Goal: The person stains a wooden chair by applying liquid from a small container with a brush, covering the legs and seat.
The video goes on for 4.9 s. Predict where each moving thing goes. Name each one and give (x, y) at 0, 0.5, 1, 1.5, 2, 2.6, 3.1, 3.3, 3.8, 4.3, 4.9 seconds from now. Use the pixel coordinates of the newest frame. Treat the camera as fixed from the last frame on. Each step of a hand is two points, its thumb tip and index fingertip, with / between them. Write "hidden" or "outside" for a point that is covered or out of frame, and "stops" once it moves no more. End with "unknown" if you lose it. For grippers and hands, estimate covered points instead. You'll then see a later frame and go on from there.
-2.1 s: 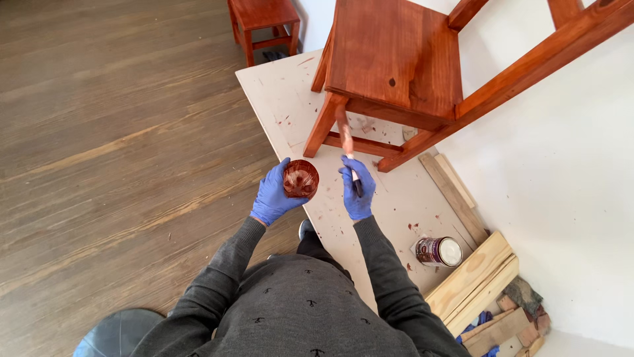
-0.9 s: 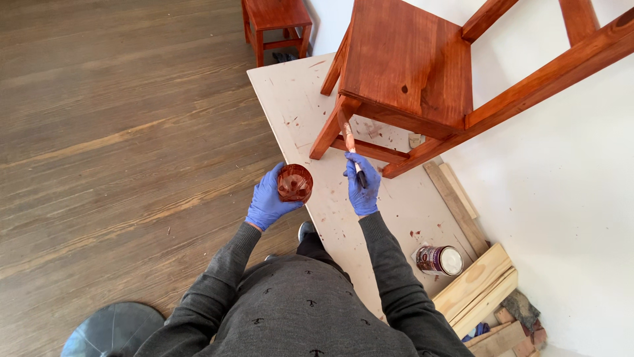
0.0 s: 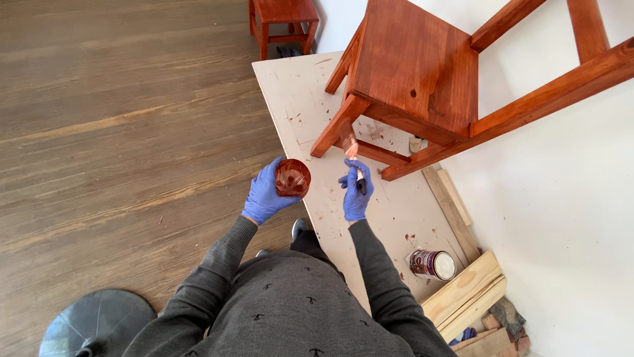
small round cup of red-brown stain: (292, 178) (284, 175) (252, 171) (262, 142) (282, 108) (250, 99) (219, 75) (237, 70) (273, 47) (293, 41) (296, 36)
paintbrush with black-tipped handle: (354, 159) (366, 144) (375, 145) (369, 145) (370, 154) (297, 116) (292, 91) (306, 100) (331, 101) (338, 101) (325, 109)
left hand: (301, 202)/(282, 157) (292, 198)/(273, 153) (264, 193)/(237, 150) (271, 165)/(251, 121) (285, 129)/(276, 85) (248, 120)/(248, 79) (216, 94)/(221, 55) (231, 86)/(239, 52) (262, 60)/(281, 33) (276, 49)/(305, 33) (281, 42)/(310, 29)
right hand: (354, 166)/(350, 162) (366, 156)/(361, 149) (372, 157)/(369, 150) (364, 163)/(362, 158) (361, 169)/(362, 165) (290, 126)/(290, 121) (289, 95)/(296, 96) (317, 97)/(311, 104) (336, 107)/(335, 107) (337, 114)/(340, 106) (325, 120)/(328, 114)

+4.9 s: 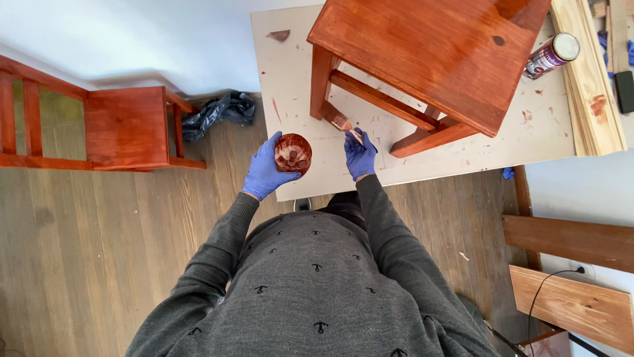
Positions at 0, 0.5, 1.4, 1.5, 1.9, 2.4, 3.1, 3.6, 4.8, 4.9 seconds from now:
small round cup of red-brown stain: (292, 155) (297, 150) (297, 152) (298, 151) (298, 153) (295, 155) (300, 157) (306, 157) (306, 151) (306, 151)
paintbrush with black-tipped handle: (348, 127) (353, 130) (369, 89) (366, 100) (362, 107) (357, 109) (386, 124) (352, 115) (354, 109) (376, 115)
left hand: (302, 177)/(280, 132) (306, 172)/(284, 128) (305, 174)/(283, 130) (305, 173)/(284, 130) (306, 176)/(284, 132) (304, 177)/(280, 134) (307, 179)/(286, 137) (314, 180)/(295, 136) (313, 175)/(294, 130) (314, 175)/(295, 130)
right hand: (364, 132)/(356, 126) (363, 128)/(358, 125) (387, 95)/(377, 86) (384, 105)/(374, 96) (376, 111)/(371, 103) (370, 116)/(366, 107) (385, 137)/(387, 127) (354, 126)/(354, 115) (352, 123)/(354, 114) (374, 127)/(376, 119)

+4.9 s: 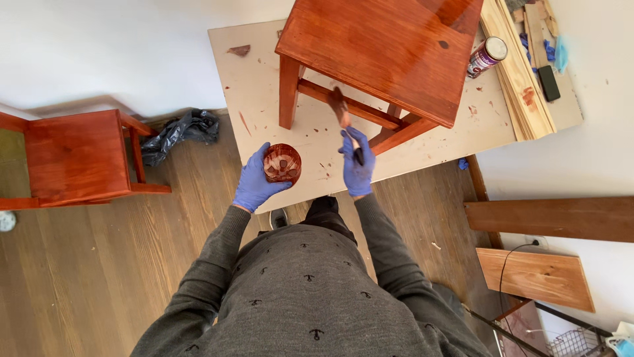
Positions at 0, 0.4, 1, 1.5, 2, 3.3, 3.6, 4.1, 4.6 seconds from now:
paintbrush with black-tipped handle: (346, 124) (390, 156) (365, 134) (367, 147) (373, 140) (314, 121) (348, 124) (389, 135) (369, 123)
right hand: (345, 135)/(346, 128) (386, 167)/(388, 161) (356, 146)/(360, 139) (356, 154)/(359, 151) (368, 148)/(371, 143) (313, 136)/(313, 128) (345, 136)/(344, 132) (390, 139)/(388, 136) (357, 130)/(358, 129)

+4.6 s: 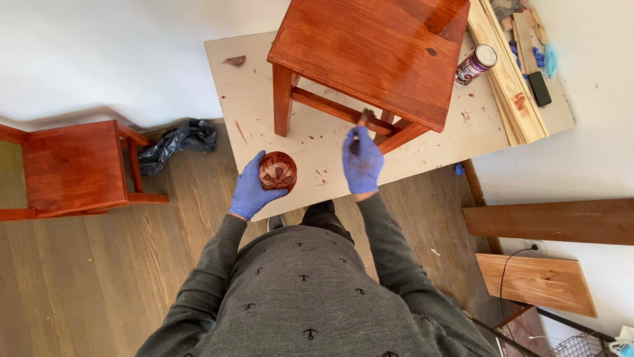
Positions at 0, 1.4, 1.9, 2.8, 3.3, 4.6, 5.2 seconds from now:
small round cup of red-brown stain: (277, 173) (312, 188) (374, 215) (461, 163) (464, 130) (470, 104) (474, 101)
paintbrush with black-tipped handle: (361, 130) (368, 158) (450, 227) (537, 175) (537, 122) (529, 96) (514, 93)
left hand: (287, 193)/(263, 152) (321, 210)/(302, 166) (379, 237)/(365, 193) (466, 184)/(451, 142) (470, 150)/(450, 114) (472, 121)/(456, 89) (478, 115)/(456, 89)
right hand: (350, 137)/(350, 136) (365, 166)/(363, 162) (456, 227)/(450, 223) (539, 177)/(537, 176) (530, 136)/(534, 119) (541, 105)/(527, 97) (517, 105)/(513, 96)

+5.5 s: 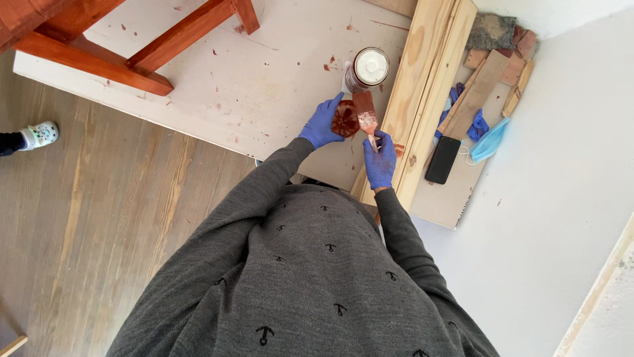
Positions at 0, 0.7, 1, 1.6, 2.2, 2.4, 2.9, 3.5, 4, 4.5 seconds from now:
paintbrush with black-tipped handle: (369, 125) (354, 118) (354, 120) stops
left hand: (343, 141)/(344, 92) (339, 146)/(333, 100) (321, 143)/(315, 113) (259, 164)/(233, 121) (76, 224)/(105, 164) (68, 238)/(100, 179) (80, 269)/(100, 210) (251, 241)/(230, 221) (230, 251)/(230, 260) (239, 229)/(228, 235)
right hand: (365, 140)/(374, 132) (350, 132)/(362, 125) (347, 135)/(367, 125) (283, 151)/(309, 107) (270, 198)/(223, 166) (248, 206)/(202, 179) (269, 210)/(220, 187) (292, 229)/(302, 203) (314, 218)/(328, 217) (307, 213)/(322, 209)

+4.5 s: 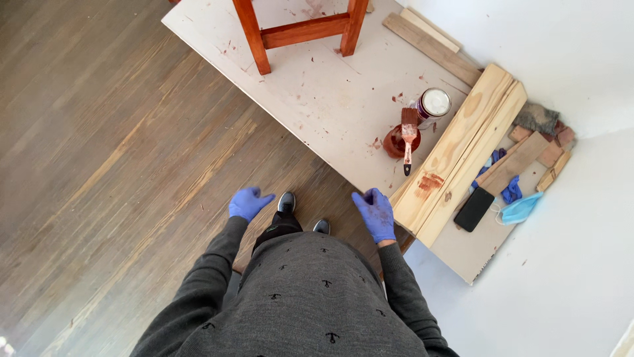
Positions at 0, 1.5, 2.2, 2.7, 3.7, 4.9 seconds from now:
red-stained wooden chair: (303, 28) (303, 28) (303, 28) (303, 28) (303, 28) outside
left hand: (277, 196)/(262, 202) (227, 12)/outside (216, 6)/outside (229, 9)/(220, 3) outside outside
right hand: (350, 193)/(362, 200) outside outside outside outside (236, 2)/outside

